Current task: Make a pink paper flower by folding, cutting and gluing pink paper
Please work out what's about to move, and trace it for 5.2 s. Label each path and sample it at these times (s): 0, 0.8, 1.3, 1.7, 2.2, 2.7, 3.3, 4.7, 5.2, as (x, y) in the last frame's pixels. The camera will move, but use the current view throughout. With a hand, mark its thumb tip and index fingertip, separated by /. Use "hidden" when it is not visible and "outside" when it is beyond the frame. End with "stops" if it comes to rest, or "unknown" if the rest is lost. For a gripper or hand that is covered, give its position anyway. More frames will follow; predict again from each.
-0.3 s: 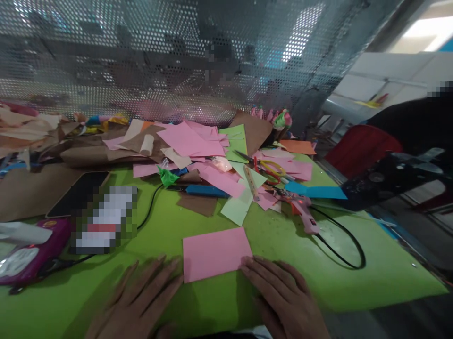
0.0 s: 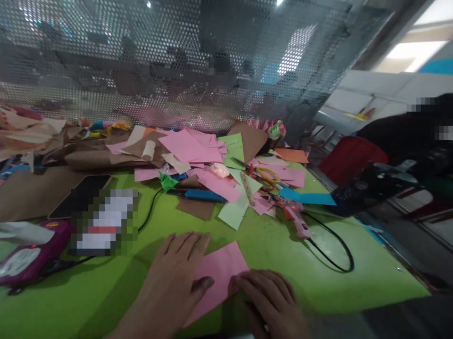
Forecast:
pink paper sheet: (214, 278) (223, 277) (222, 277) (223, 276) (228, 267) (227, 288) (225, 294) (222, 265) (221, 266)
left hand: (208, 273)/(211, 239) (212, 285)/(219, 260) (213, 284)/(214, 267) (216, 281)/(217, 263) (214, 268)/(220, 274) (209, 268)/(221, 284) (175, 299)/(202, 296) (191, 255)/(192, 247) (189, 259)/(194, 255)
right hand: (251, 298)/(236, 278) (255, 299)/(240, 277) (253, 297)/(242, 278) (254, 299)/(242, 279) (281, 289)/(269, 278) (268, 280)/(272, 250) (258, 293)/(244, 289) unknown

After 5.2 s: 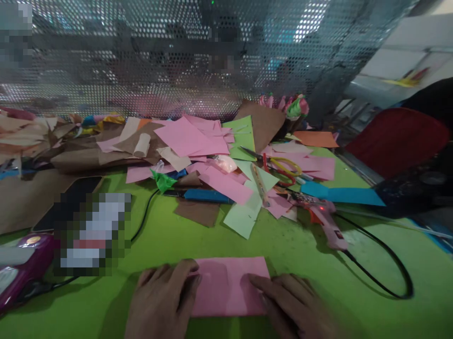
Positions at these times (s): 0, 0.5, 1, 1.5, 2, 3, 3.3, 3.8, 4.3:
pink paper sheet: (228, 286) (228, 279) (229, 283) (227, 285) (227, 288) (233, 297) (226, 274) (203, 204) (212, 223)
left hand: (188, 276)/(195, 271) (208, 320)/(226, 288) outside/(231, 298) outside/(219, 306) outside/(189, 309) (176, 289)/(180, 248) (180, 255)/(183, 221) (184, 196)/(193, 183) (187, 203)/(191, 204)

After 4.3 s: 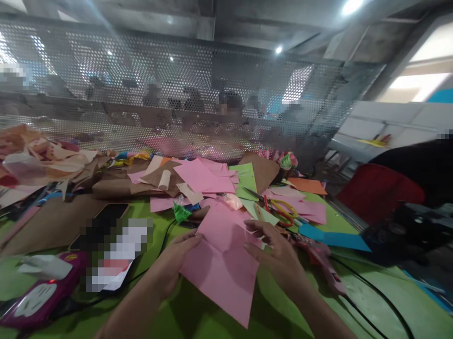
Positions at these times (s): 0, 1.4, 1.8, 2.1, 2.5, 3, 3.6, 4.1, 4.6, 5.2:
pink paper sheet: (224, 254) (223, 257) (222, 248) (225, 258) (224, 255) (233, 238) (231, 224) (227, 222) (216, 233) (218, 260)
left hand: (206, 234)/(206, 235) (209, 242)/(211, 243) (214, 247)/(218, 246) (215, 246)/(216, 241) (212, 240)/(213, 227) (208, 261)/(211, 230) (206, 238)/(206, 240) (213, 238)/(210, 222) (206, 228)/(211, 231) (208, 244)/(217, 246)
right hand: (246, 242)/(247, 224) (242, 260)/(236, 252) (242, 255)/(242, 255) (242, 257)/(242, 252) (244, 256)/(245, 252) (253, 246)/(251, 239) (254, 243)/(257, 245) (246, 240)/(250, 239) (229, 250)/(233, 229) (216, 243)/(218, 228)

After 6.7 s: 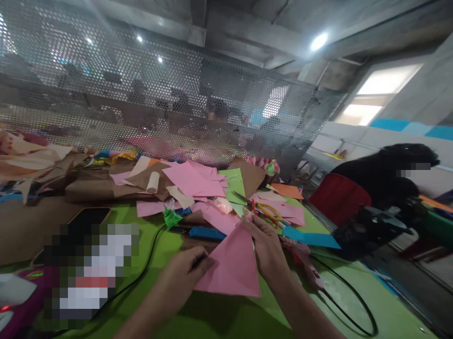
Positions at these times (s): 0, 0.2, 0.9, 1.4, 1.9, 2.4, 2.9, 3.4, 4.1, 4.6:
pink paper sheet: (234, 266) (234, 265) (232, 244) (217, 248) (211, 238) (211, 237) (216, 239) (219, 243) (222, 247) (220, 252)
left hand: (215, 256)/(206, 274) (215, 258)/(205, 274) (211, 255)/(199, 270) (202, 245)/(202, 257) (193, 240)/(192, 253) (194, 240)/(194, 251) (198, 242)/(199, 251) (195, 246)/(201, 249) (199, 242)/(202, 248) (201, 241)/(201, 252)
right hand: (241, 217)/(244, 226) (243, 216)/(244, 224) (236, 223)/(236, 220) (233, 224)/(229, 218) (227, 231)/(229, 232) (227, 234)/(230, 235) (220, 238)/(220, 248) (219, 239)/(214, 237) (215, 242)/(214, 248) (211, 247)/(206, 247)

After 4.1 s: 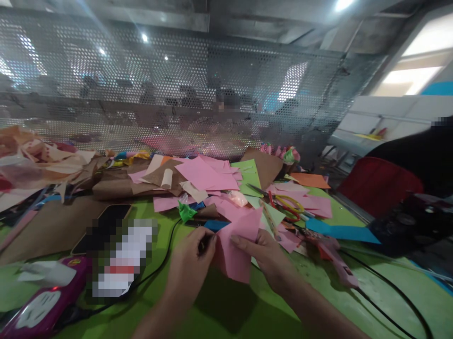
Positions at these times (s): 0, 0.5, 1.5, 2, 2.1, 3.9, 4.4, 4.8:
pink paper sheet: (237, 241) (236, 246) (233, 230) (234, 227) (233, 227) (236, 230) (238, 231) (242, 244)
left hand: (214, 236)/(217, 243) (216, 235)/(216, 246) (219, 242)/(222, 224) (219, 242)/(221, 229) (219, 242)/(221, 232) (220, 251)/(226, 237) (210, 250)/(220, 232) (211, 255)/(225, 230)
right hand: (230, 236)/(229, 242) (225, 242)/(221, 242) (223, 241)/(221, 244) (220, 241)/(223, 254) (219, 241)/(223, 255) unknown

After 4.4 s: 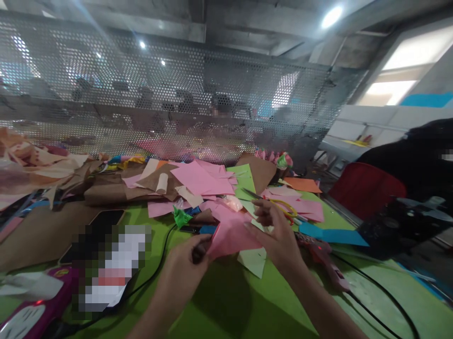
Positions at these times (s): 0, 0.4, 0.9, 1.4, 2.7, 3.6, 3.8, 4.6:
pink paper sheet: (232, 236) (236, 249) (240, 250) (240, 249) (237, 275) (226, 253) (227, 259) (230, 270)
left hand: (205, 256)/(214, 237) (205, 261)/(219, 235) (205, 247)/(210, 250) (201, 235)/(207, 240) (216, 252)/(221, 258) (212, 237)/(208, 248) (214, 238)/(212, 250) (220, 244)/(228, 245)
right hand: (243, 224)/(249, 206) (229, 247)/(230, 239) (239, 235)/(243, 238) (240, 231)/(244, 235) (224, 249)/(225, 250) (239, 243)/(230, 224) (232, 243)/(229, 241) (231, 244)/(224, 246)

